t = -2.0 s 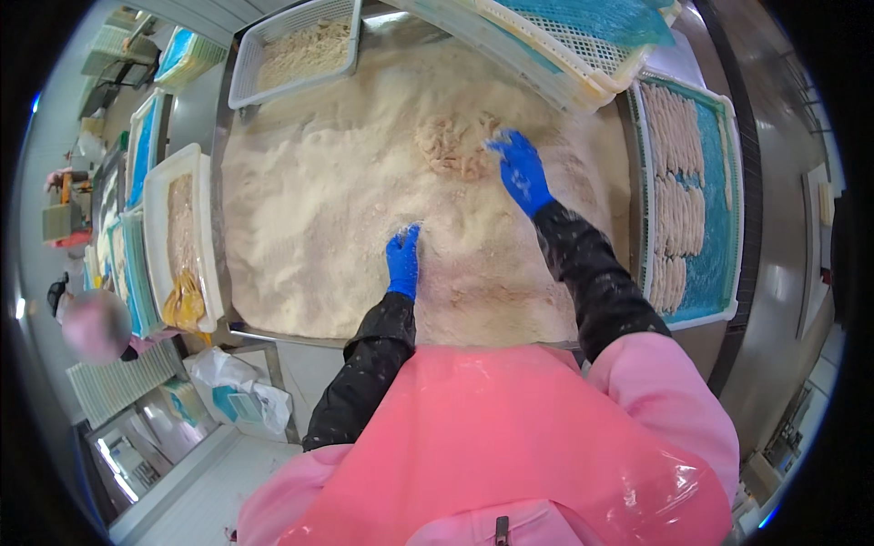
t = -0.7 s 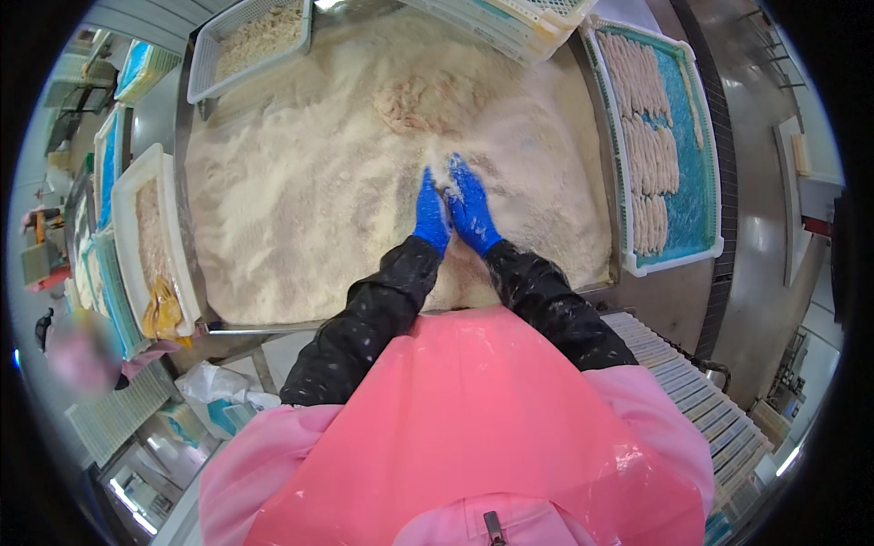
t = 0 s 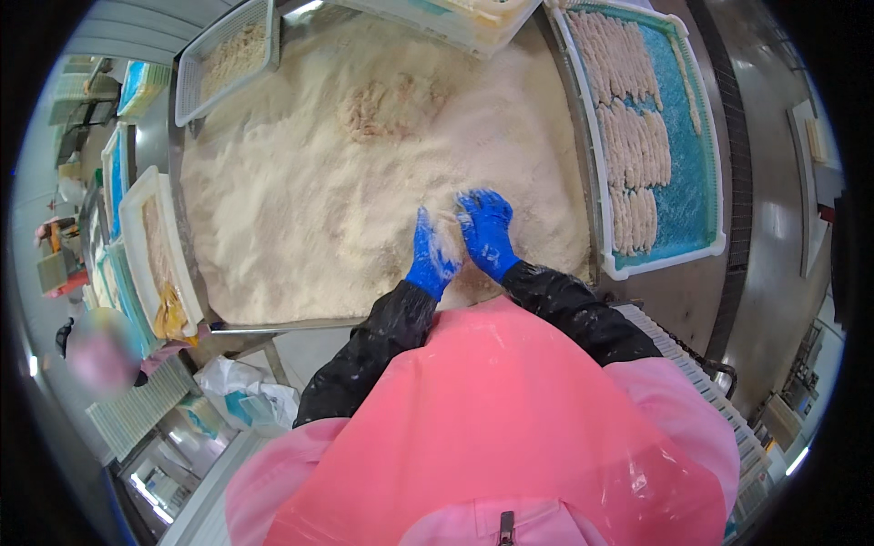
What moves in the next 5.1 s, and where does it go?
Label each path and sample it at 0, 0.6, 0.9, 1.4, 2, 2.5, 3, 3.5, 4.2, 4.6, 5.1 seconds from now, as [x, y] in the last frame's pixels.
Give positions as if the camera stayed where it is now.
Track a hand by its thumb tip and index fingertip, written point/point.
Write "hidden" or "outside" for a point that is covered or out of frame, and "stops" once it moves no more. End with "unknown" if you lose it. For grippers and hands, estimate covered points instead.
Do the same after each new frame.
breaded meat strip: hidden [587, 189] [683, 62] [651, 61] stops
breaded meat strip: hidden hidden hidden hidden hidden hidden [422, 192] [400, 203] [377, 208] [351, 218] [347, 206]
left hand: [422, 210]/[458, 204] [439, 199]/[465, 206] [428, 197]/[448, 204] [432, 197]/[450, 205] [439, 210]/[454, 213] [419, 222]/[435, 227] [418, 223]/[434, 227] [384, 188]/[399, 172] [389, 211]/[393, 198] [357, 215]/[362, 201] [355, 208]/[358, 194]
right hand: [455, 221]/[456, 199] [613, 185]/[593, 185] [675, 67]/[672, 62] [647, 43]/[642, 36] [535, 119]/[523, 101] [392, 128]/[390, 114] [428, 174]/[428, 179] [412, 205]/[404, 181] [407, 137]/[410, 127] [447, 185]/[451, 177] [442, 191]/[450, 179]

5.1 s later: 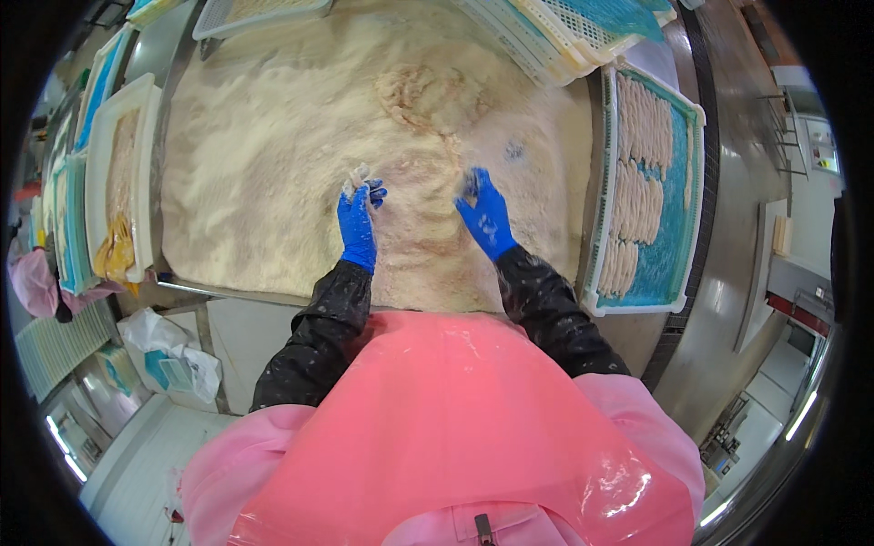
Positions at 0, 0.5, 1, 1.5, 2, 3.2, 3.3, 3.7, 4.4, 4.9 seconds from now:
breaded meat strip: [359, 182] [361, 184] [426, 198] [497, 216] [564, 235] [661, 203] [661, 211] stops
thin floured meat strip: [456, 158] [459, 143] [469, 226] hidden hidden hidden hidden hidden hidden hidden
breaded meat strip: hidden hidden hidden hidden hidden hidden hidden [437, 130] [467, 204] [444, 218]
left hand: [361, 186]/[365, 172] [360, 183]/[368, 173] [407, 208]/[391, 188] [448, 202]/[475, 199] [450, 208]/[472, 211] [409, 220]/[427, 222] [407, 221]/[421, 224] [420, 221]/[428, 231] [424, 222]/[431, 226] [437, 197]/[462, 189]
right hand: [456, 194]/[465, 185] [475, 157]/[475, 153] [500, 224]/[508, 207] [459, 231]/[463, 203] [579, 234]/[563, 221] [649, 219]/[655, 205] [600, 202]/[599, 183] [432, 146]/[430, 132] [479, 227]/[485, 216] [449, 231]/[453, 203]

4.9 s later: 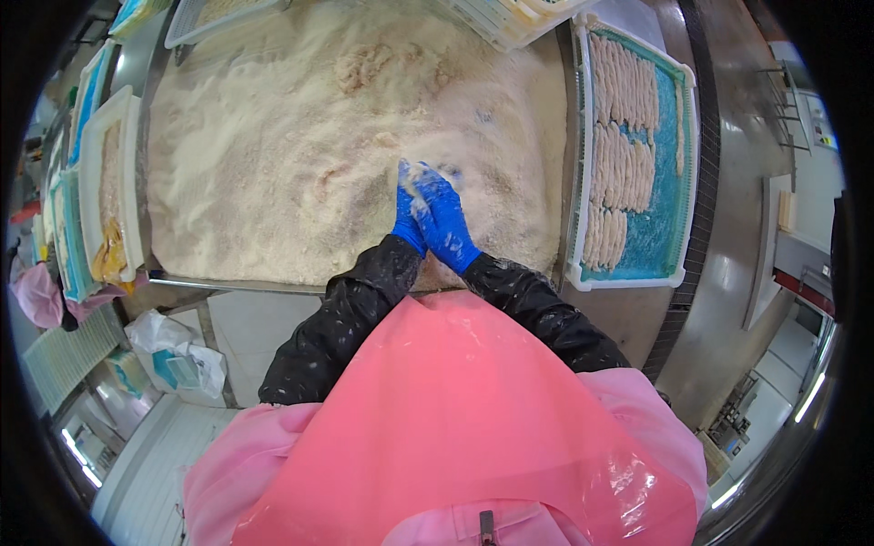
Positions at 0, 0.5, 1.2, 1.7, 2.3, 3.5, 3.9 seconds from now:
breaded meat strip: [415, 194] [378, 197] [398, 197] [472, 205] [568, 193] [630, 243] [630, 243]
left hand: [407, 172]/[433, 163] [385, 201]/[390, 188] [359, 170]/[375, 142] [449, 175]/[467, 147] [564, 203]/[563, 181] [418, 235]/[426, 207] [411, 223]/[412, 203]
right hand: [420, 206]/[423, 177] [398, 150]/[398, 134] [415, 229]/[421, 207] [515, 231]/[539, 188] [591, 224]/[585, 190] [484, 167]/[485, 146] [422, 60]/[427, 53]

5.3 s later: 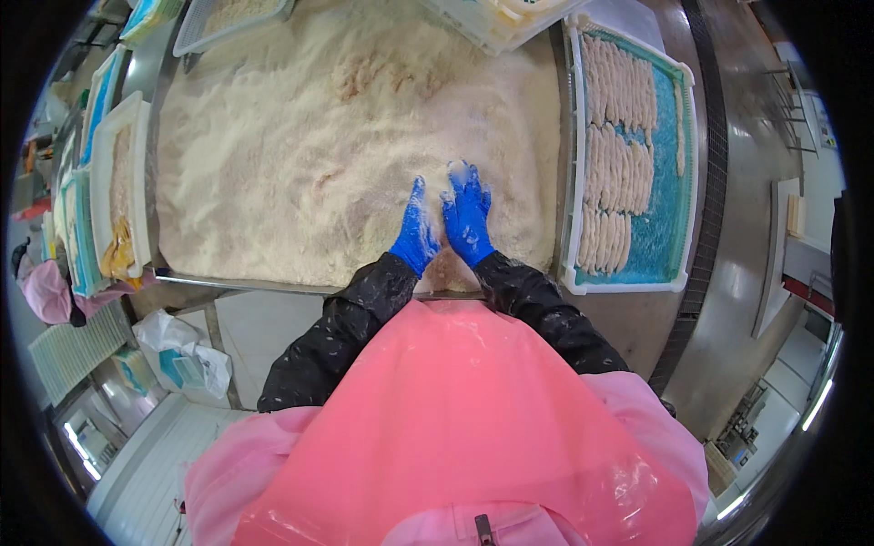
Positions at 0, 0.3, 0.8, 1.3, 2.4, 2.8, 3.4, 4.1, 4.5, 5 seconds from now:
breaded meat strip: [437, 205] [450, 220] [624, 247] [629, 239] hidden hidden [632, 244] stops
breaded meat strip: hidden hidden hidden hidden hidden [424, 88] [466, 191] [338, 190] [376, 197] [413, 202]
left hand: [419, 177]/[452, 175] [414, 192]/[454, 192] [418, 197]/[446, 207] [430, 206]/[444, 207] [407, 218]/[408, 200] [409, 217]/[408, 199] [423, 195]/[409, 176] [314, 182]/[326, 160] [343, 174]/[359, 145] [394, 173]/[390, 143]
right hand: [433, 203]/[441, 174] [455, 208]/[462, 186] [633, 238]/[625, 226] [634, 245]/[636, 225] [411, 84]/[395, 74] [432, 96]/[433, 84] [471, 207]/[474, 187] [446, 211]/[448, 190] [403, 222]/[398, 194] [430, 216]/[436, 194]

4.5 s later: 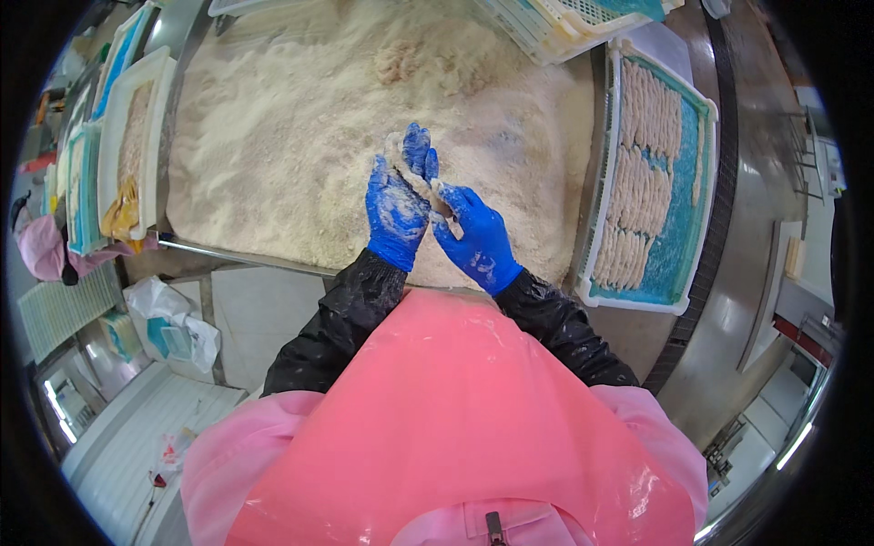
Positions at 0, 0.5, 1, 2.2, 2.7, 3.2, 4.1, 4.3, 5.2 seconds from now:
breaded meat strip: [418, 186] [454, 196] [531, 185] [680, 207] [641, 263] stops
left hand: [381, 159]/[399, 132] [437, 165]/[433, 134] [522, 201]/[521, 164] [572, 194]/[560, 156] [463, 218]/[449, 187] [462, 218]/[449, 186] [407, 215]/[411, 199] [417, 210]/[417, 195] [396, 211]/[399, 198]
right hand: [438, 215]/[438, 187] [466, 213]/[475, 192] [530, 216]/[541, 173] [691, 204]/[681, 183] [643, 245]/[650, 242] [649, 255]/[650, 250] [438, 162]/[443, 138] [420, 104]/[419, 90] [446, 187]/[450, 176]

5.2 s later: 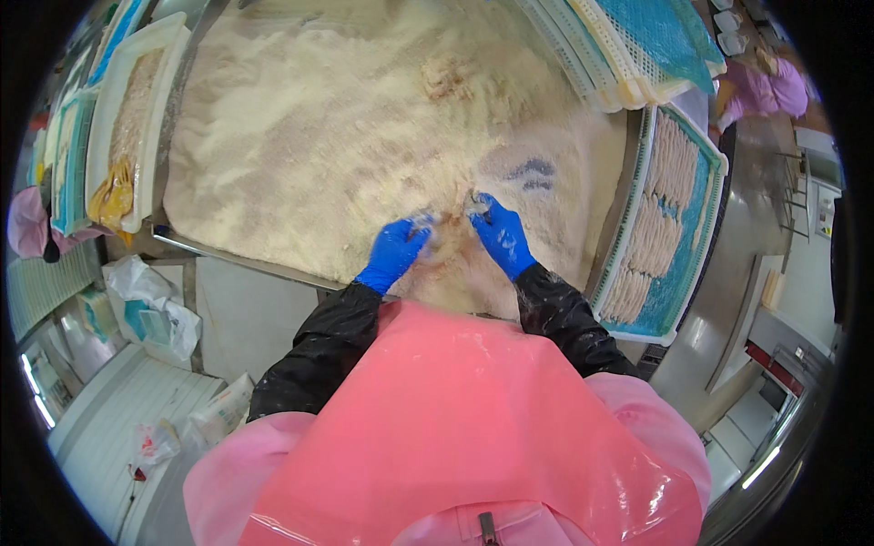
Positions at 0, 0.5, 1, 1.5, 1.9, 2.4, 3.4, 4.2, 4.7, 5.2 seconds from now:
breaded meat strip: [462, 212] [427, 203] [445, 214] [425, 199] [433, 203] [490, 230] [598, 251] [653, 302] stops
left hand: [424, 231]/[427, 217] [423, 180]/[451, 174] [428, 184]/[458, 177] [435, 202]/[429, 180] [418, 189]/[434, 170] [463, 194]/[484, 174] [581, 242]/[580, 209] [629, 271]/[630, 232] [502, 262]/[514, 224] [437, 225]/[437, 208]
right hand: [477, 213]/[480, 200] [435, 204]/[443, 175] [509, 109]/[516, 103] [498, 90]/[501, 75] [524, 135]/[512, 128] [511, 260]/[510, 248] [619, 270]/[613, 225] [666, 304]/[659, 278] [638, 289]/[639, 270] [502, 184]/[508, 171]

